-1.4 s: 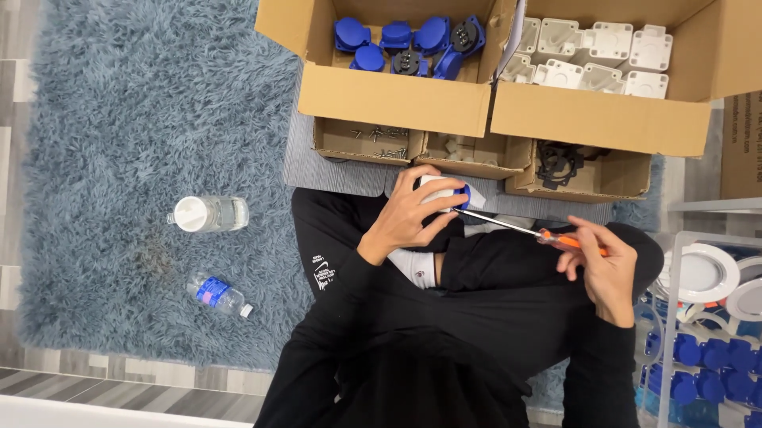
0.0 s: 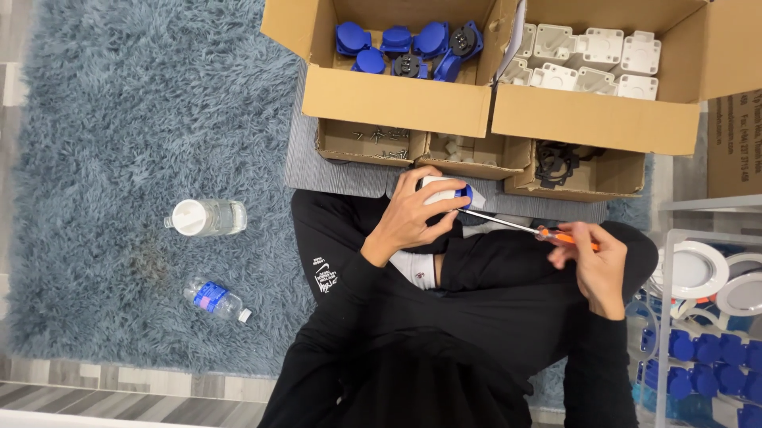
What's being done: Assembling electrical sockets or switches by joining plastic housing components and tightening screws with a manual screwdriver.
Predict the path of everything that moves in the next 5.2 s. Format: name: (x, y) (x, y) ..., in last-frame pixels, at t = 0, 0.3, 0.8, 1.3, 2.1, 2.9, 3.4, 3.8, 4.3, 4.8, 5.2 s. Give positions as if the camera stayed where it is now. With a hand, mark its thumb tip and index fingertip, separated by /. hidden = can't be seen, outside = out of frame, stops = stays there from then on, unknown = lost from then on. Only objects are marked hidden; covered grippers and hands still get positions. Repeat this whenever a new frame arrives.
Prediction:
orange-handled screwdriver: (531, 231) (533, 227) (535, 230) (531, 232) (529, 233) (532, 230) (532, 230) (541, 228) (545, 240) (546, 251) (550, 261)
left hand: (453, 213)/(466, 201) (453, 211)/(467, 199) (454, 211)/(460, 199) (453, 212)/(464, 201) (450, 214)/(463, 201) (449, 211)/(464, 199) (449, 210)/(462, 199) (453, 210)/(459, 200) (458, 213)/(460, 205) (415, 189)/(415, 190) (408, 158)/(403, 160)
right hand: (577, 229)/(565, 224) (571, 240)/(578, 226) (577, 235)/(575, 226) (570, 242)/(565, 227) (574, 230)/(560, 230) (568, 239)/(574, 229) (569, 236)/(571, 225) (575, 249)/(583, 243) (579, 267)/(587, 263) (579, 277)/(587, 269) (581, 277)/(585, 270)

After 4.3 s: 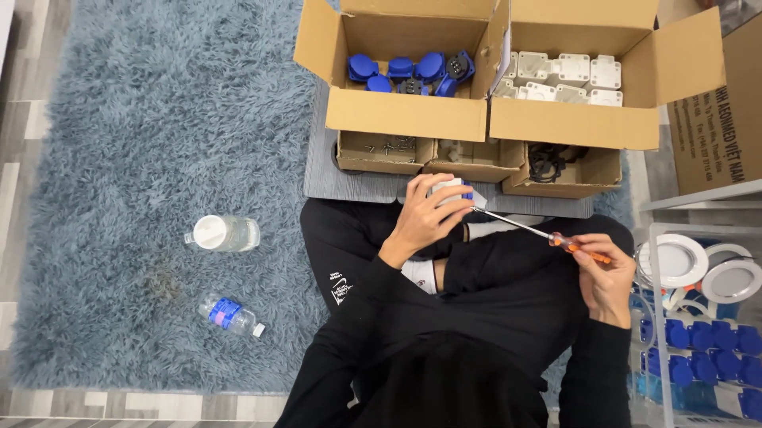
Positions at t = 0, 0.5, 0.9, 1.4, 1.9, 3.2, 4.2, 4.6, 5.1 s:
orange-handled screwdriver: (543, 234) (546, 244) (550, 254) (546, 236) (553, 228) (540, 227) (537, 223) (540, 224) (547, 228)
left hand: (468, 207)/(470, 200) (432, 185)/(433, 185) (423, 160)/(420, 161) (467, 201)/(460, 183) (472, 201)/(466, 169) (463, 208)/(468, 195) (461, 206)/(471, 195) (464, 206)/(470, 198) (476, 207)/(474, 198)
right hand: (576, 256)/(582, 251) (577, 265)/(583, 257) (578, 267)/(581, 261) (585, 251)/(583, 240) (602, 237)/(596, 229) (590, 236)/(592, 230) (573, 234)/(566, 222) (571, 241)/(575, 231) (577, 248)/(582, 238)

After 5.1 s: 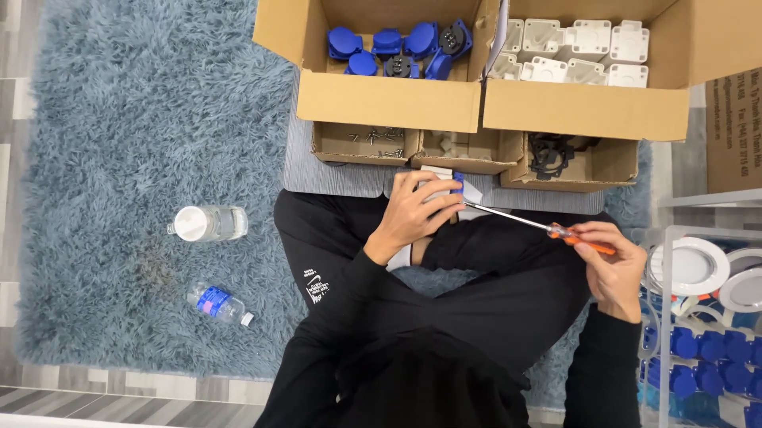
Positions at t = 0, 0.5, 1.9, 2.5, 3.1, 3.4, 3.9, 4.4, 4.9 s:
orange-handled screwdriver: (543, 227) (464, 277) (425, 325) (425, 325) (425, 325) (425, 325) (425, 325) (418, 327) (433, 311)
blue lidded socket with black terminal core: (457, 187) (457, 185) (468, 180) (483, 240) (464, 262) (458, 257) (409, 231) (400, 228) (388, 236)
left hand: (461, 205)/(458, 197) (400, 160)/(414, 161) (460, 197)/(469, 185) (480, 256)/(487, 227) (471, 287)/(475, 239) (465, 282)/(465, 233) (413, 249)/(405, 211) (386, 227)/(404, 206) (377, 226)/(395, 220)
right hand: (576, 249)/(582, 239) (498, 280)/(498, 273) (455, 305)/(453, 299) (501, 243)/(499, 222) (486, 251)/(485, 239) (490, 248)/(486, 237) (616, 174)/(633, 144) (438, 331)/(437, 324) (462, 327)/(455, 316)

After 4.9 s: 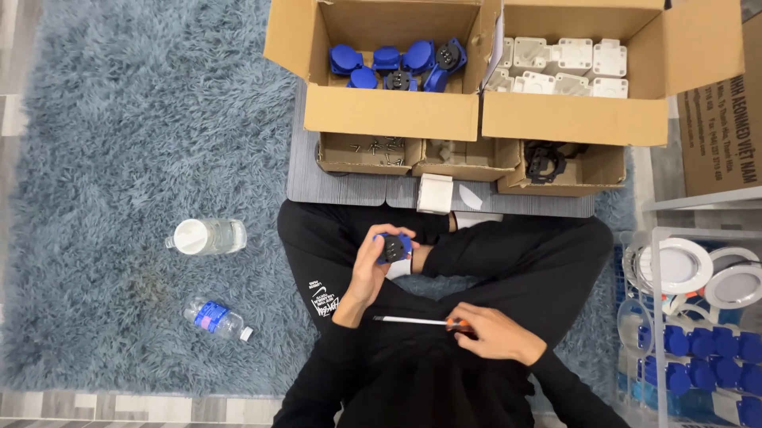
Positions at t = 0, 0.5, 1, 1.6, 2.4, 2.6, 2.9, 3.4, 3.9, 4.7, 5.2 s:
orange-handled screwdriver: (435, 322) (539, 277) (669, 313) (678, 329) (552, 237) (505, 228) (503, 231) (531, 244) (503, 225) (467, 216) (473, 215)
blue lidded socket with black terminal core: (393, 247) (377, 267) (409, 234) (428, 229) (417, 249) (415, 259) (415, 263) (487, 263) (406, 222) (383, 193) (388, 197)
left hand: (381, 238)/(397, 232) (363, 241)/(379, 244) (404, 222)/(411, 195) (424, 215)/(437, 199) (410, 236)/(427, 211) (411, 240)/(423, 221) (410, 240)/(420, 228) (484, 253)/(499, 245) (380, 199)/(409, 195) (372, 187)/(385, 170) (394, 202)/(394, 174)
right hand: (462, 337)/(455, 326) (512, 276)/(522, 290) (616, 289)/(617, 312) (635, 300)/(630, 327) (532, 226)/(540, 251) (484, 226)/(502, 250) (493, 251)/(504, 249) (534, 265)/(526, 250) (517, 239)/(506, 230) (479, 220)/(487, 224) (484, 215)/(493, 218)

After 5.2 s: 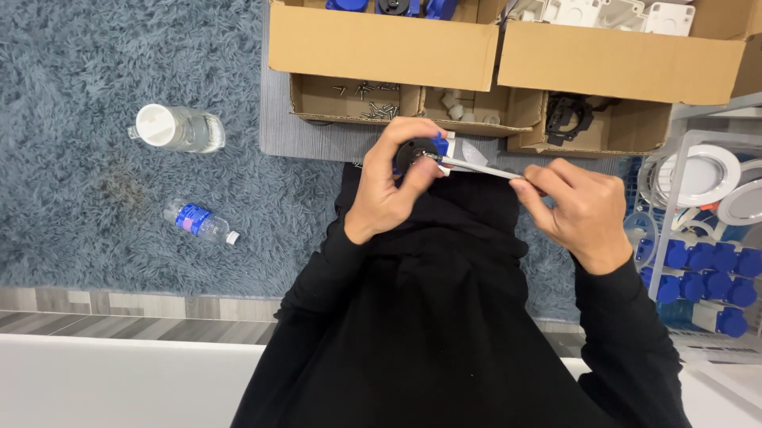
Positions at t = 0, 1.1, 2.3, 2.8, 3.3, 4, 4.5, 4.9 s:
orange-handled screwdriver: (514, 177) (515, 185) (513, 177) (496, 200) (506, 186) (505, 183) (504, 194) (505, 188)
blue lidded socket with black terminal core: (421, 155) (417, 166) (415, 162) (413, 160) (411, 156) (410, 155) (418, 159) (404, 155)
left hand: (427, 160)/(430, 128) (444, 168)/(445, 151) (442, 163)/(443, 149) (439, 167)/(444, 157) (440, 159)/(442, 146) (438, 158)/(437, 139) (438, 169)/(444, 155) (433, 157)/(429, 143)
right hand: (522, 171)/(532, 176) (507, 184)/(516, 190) (502, 174)/(506, 167) (495, 193)/(484, 202) (501, 177)/(499, 176) (503, 173)/(507, 173) (497, 186)/(493, 188) (496, 179)/(502, 179)

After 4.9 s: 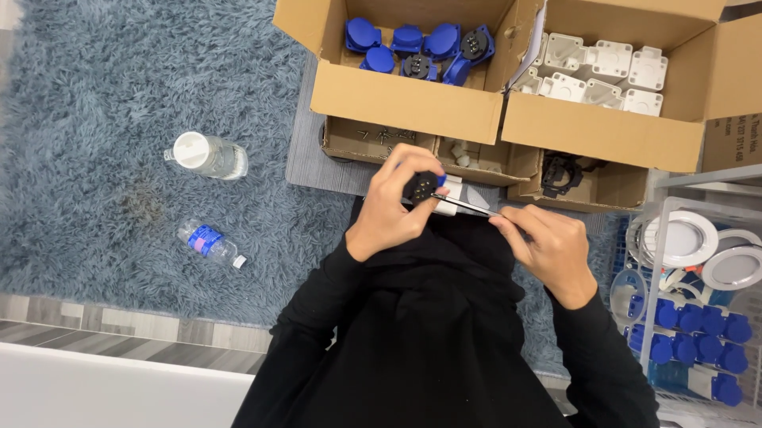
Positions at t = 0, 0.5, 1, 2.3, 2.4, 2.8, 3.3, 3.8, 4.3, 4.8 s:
orange-handled screwdriver: (507, 220) (498, 212) (513, 216) (441, 266) stops
blue lidded socket with black terminal core: (423, 185) (422, 180) (425, 185) (402, 191) (408, 199) (442, 214) (452, 220) (454, 227) (454, 233) (450, 222)
left hand: (446, 190)/(445, 176) (446, 181)/(442, 165) (440, 192)/(447, 173) (429, 210)/(423, 175) (416, 193)/(428, 181) (435, 192)/(468, 200) (432, 189)/(463, 204) (442, 202)/(460, 236) (444, 211)/(463, 215) (450, 222)/(467, 199)
right hand: (498, 215)/(503, 216) (495, 210)/(501, 211) (499, 208)/(505, 207) (445, 248)/(447, 246) (452, 239)/(452, 230) (425, 226)/(447, 183) (454, 238)/(454, 198) (500, 198)/(471, 212) (436, 258)/(457, 208) (438, 237)/(463, 200)

